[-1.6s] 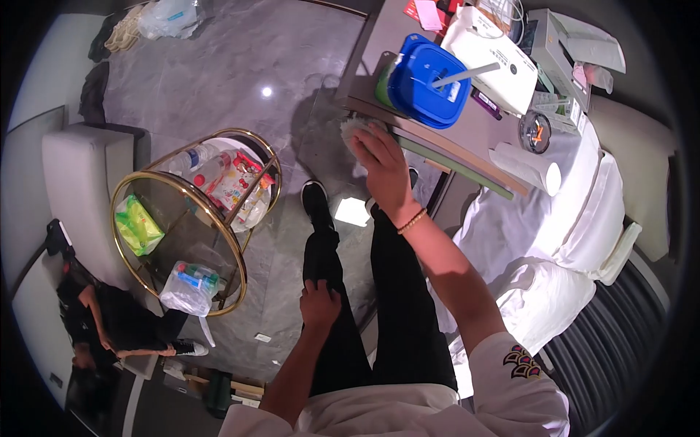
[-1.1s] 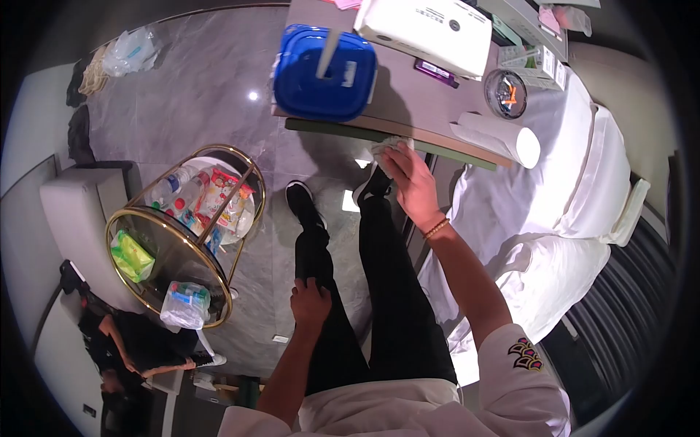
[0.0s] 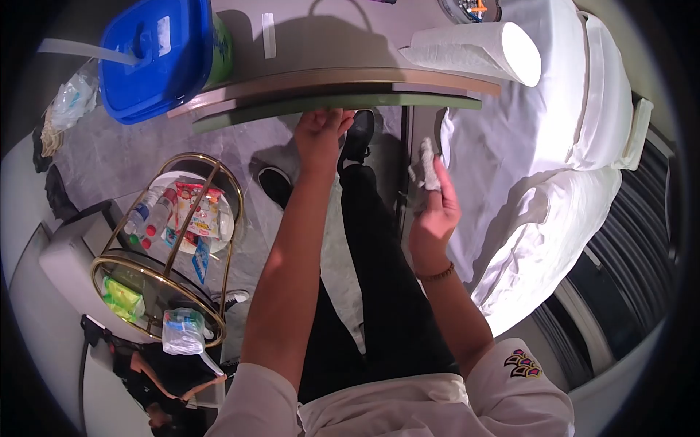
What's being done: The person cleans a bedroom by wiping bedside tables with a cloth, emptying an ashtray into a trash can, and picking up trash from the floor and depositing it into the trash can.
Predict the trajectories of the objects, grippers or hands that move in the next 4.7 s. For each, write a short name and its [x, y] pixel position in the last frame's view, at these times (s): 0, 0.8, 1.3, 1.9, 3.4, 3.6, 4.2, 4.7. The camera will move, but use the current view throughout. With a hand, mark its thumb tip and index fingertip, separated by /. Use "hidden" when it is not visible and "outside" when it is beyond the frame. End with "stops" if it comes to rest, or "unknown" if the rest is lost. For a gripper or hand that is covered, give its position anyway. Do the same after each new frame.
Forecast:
white wiping cloth: [427, 166] [341, 123] [431, 125] [443, 126] [224, 155] [287, 133] [445, 135] [428, 130]
green-fronted drawer: [334, 103] [336, 130] [343, 137] [354, 137] [357, 134] [366, 134] [360, 137] [357, 137]
left hand: [339, 102]/[336, 104] [332, 137]/[329, 137] [338, 141]/[336, 139] [341, 139]/[343, 134] [327, 146]/[329, 132] [310, 144]/[308, 128] [327, 149]/[329, 138] [332, 149]/[332, 134]
right hand: [433, 186]/[434, 157] [315, 156]/[320, 124] [408, 156]/[420, 119] [424, 153]/[439, 119] [236, 203]/[221, 182] [304, 165]/[293, 139] [452, 142]/[447, 130] [427, 155]/[418, 134]

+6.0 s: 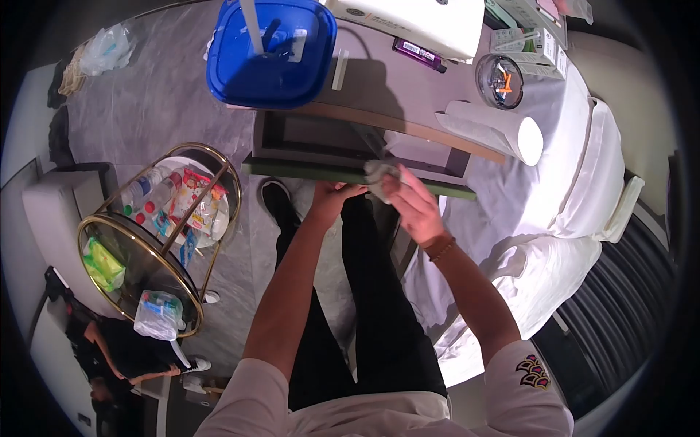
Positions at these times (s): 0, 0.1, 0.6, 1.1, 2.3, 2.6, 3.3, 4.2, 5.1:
white wiping cloth: [380, 178] [409, 182] [467, 192] [434, 232] [400, 88] [400, 88] [400, 88] [400, 88] hidden
green-fronted drawer: [355, 175] [357, 175] [356, 176] [363, 174] [364, 175] [372, 177] [356, 177] [383, 151] [383, 151]
glass ashtray: [499, 81] [499, 81] [499, 81] [499, 81] [499, 81] [499, 81] [511, 96] [367, 361] [243, 424]
left hand: [357, 183]/[352, 177] [359, 181]/[349, 181] [359, 180]/[346, 183] [358, 176]/[355, 174] [351, 179]/[354, 161] [337, 177]/[345, 168] [345, 180]/[342, 163] [287, 321]/[286, 317] [390, 350]/[395, 343]
right hand: [399, 197]/[388, 185] [423, 200]/[412, 187] [479, 213]/[468, 194] [455, 231]/[451, 207] [426, 142]/[445, 121] [524, 162]/[524, 161] [524, 107]/[520, 114] [389, 361]/[392, 352] [241, 433]/[243, 428]

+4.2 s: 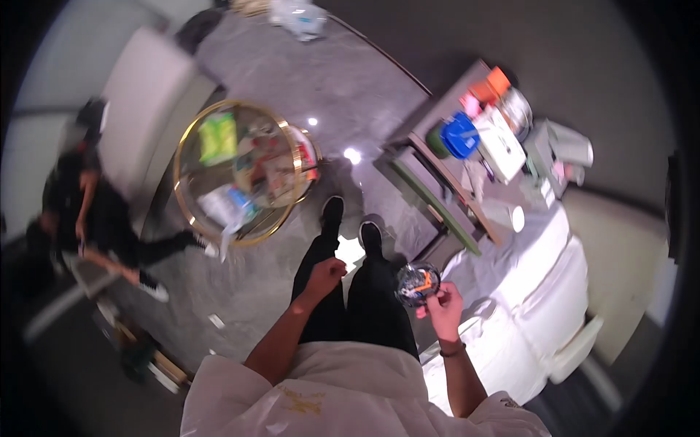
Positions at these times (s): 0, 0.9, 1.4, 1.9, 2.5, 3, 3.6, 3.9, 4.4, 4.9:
glass ashtray: [418, 284] [191, 346] [167, 396] [179, 405] [227, 392] [240, 382] [238, 382] stops
left hand: [341, 268]/[341, 266] [348, 366]/[354, 363] [289, 383]/[293, 379] [258, 384]/[260, 381] [247, 415]/[246, 415] [229, 390]/[228, 389] stops
right hand: [426, 292]/[430, 286] [184, 353]/[189, 350] [160, 397]/[162, 396] [176, 407]/[178, 405] [225, 397]/[223, 393] [243, 385]/[241, 384] [239, 386]/[237, 383] [236, 388]/[234, 385] stops

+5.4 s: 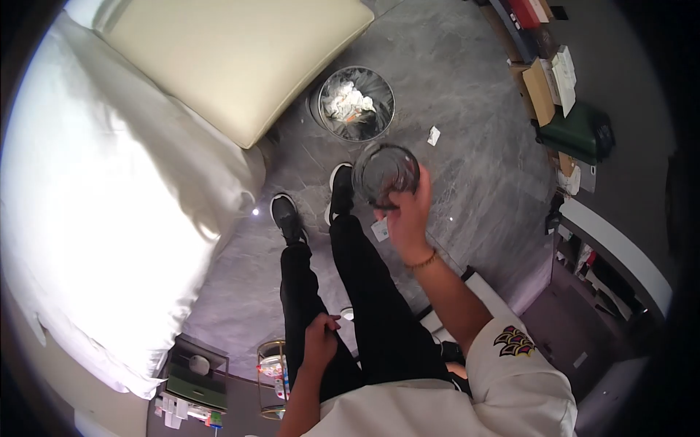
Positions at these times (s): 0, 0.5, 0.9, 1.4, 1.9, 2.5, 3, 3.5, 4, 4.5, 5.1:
glass ashtray: [386, 175] outside outside outside outside outside [163, 405] [171, 399] stops
left hand: [325, 328]/[329, 324] outside/[248, 421] outside outside outside outside/[192, 435] [234, 413]/[234, 409] [225, 402]/[224, 398] [221, 397]/[218, 391] [229, 397]/[226, 392] [216, 390]/[213, 381]
right hand: [396, 191]/[406, 159] outside/[333, 415] outside [254, 435]/[257, 431] outside [189, 436]/[190, 434] [158, 399]/[159, 399] [167, 395]/[166, 392] [158, 386]/[159, 386] [168, 379]/[167, 376] [201, 402]/[195, 398]

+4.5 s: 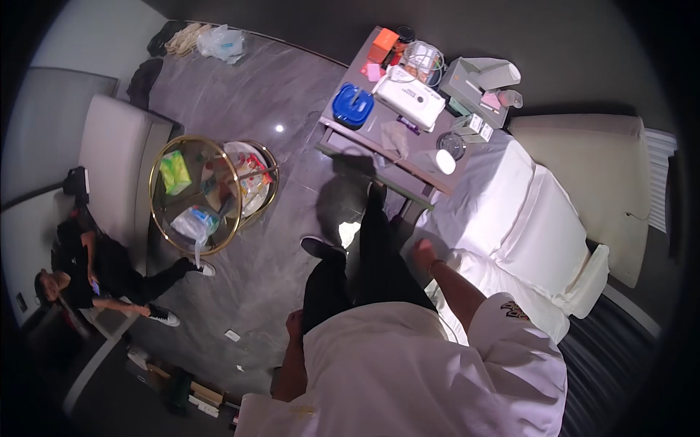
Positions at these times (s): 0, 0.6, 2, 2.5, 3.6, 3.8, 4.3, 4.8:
flat white and green packet: [232, 335] [232, 335] [232, 335] [232, 335] [233, 327] [234, 337] [278, 391] [285, 386]
left hand: [298, 309]/[302, 307] [312, 340]/[316, 340] [312, 376]/[312, 372] [272, 379]/[280, 378] [246, 384]/[255, 385] [246, 385]/[255, 386] [248, 386]/[257, 384] [245, 387]/[251, 386]
right hand: [411, 244]/[412, 242] [367, 194]/[377, 205] [231, 318]/[233, 319] [209, 378]/[210, 379] [226, 331]/[225, 329] [227, 342]/[226, 339] [268, 399]/[268, 398] [240, 369]/[239, 368]

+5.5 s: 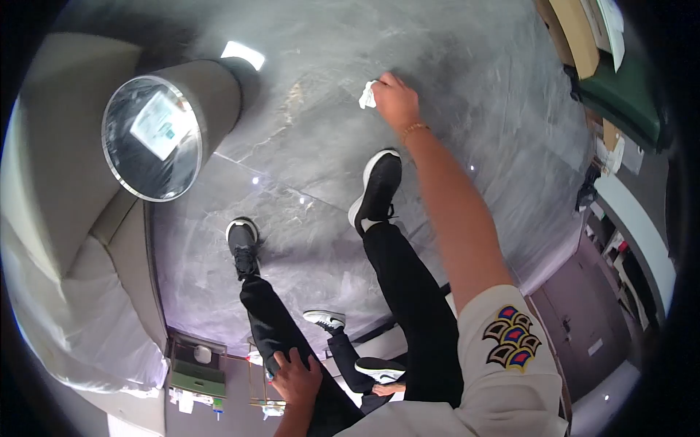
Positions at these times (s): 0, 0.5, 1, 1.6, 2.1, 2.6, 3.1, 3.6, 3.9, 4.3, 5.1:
small white paper scrap: [369, 95] [140, 160] [135, 149] hidden hidden hidden hidden hidden hidden hidden hidden
left hand: [309, 358]/[292, 350] [276, 369]/[264, 362] [239, 364]/[235, 360] [279, 405]/[280, 402] [337, 420]/[338, 416] [298, 387]/[303, 385] [271, 413]/[275, 411] [243, 419]/[243, 416] [238, 408]/[237, 407] [222, 412]/[220, 413] [210, 408]/[209, 409]
right hand: [377, 93]/[372, 90] [132, 145]/[126, 141] [265, 259]/[263, 249] [399, 397]/[411, 376] [145, 420]/[143, 407] [179, 405]/[181, 400] [157, 393]/[163, 394] [169, 395]/[169, 393] [201, 408]/[202, 407] [202, 392]/[202, 394] [200, 390]/[204, 392]

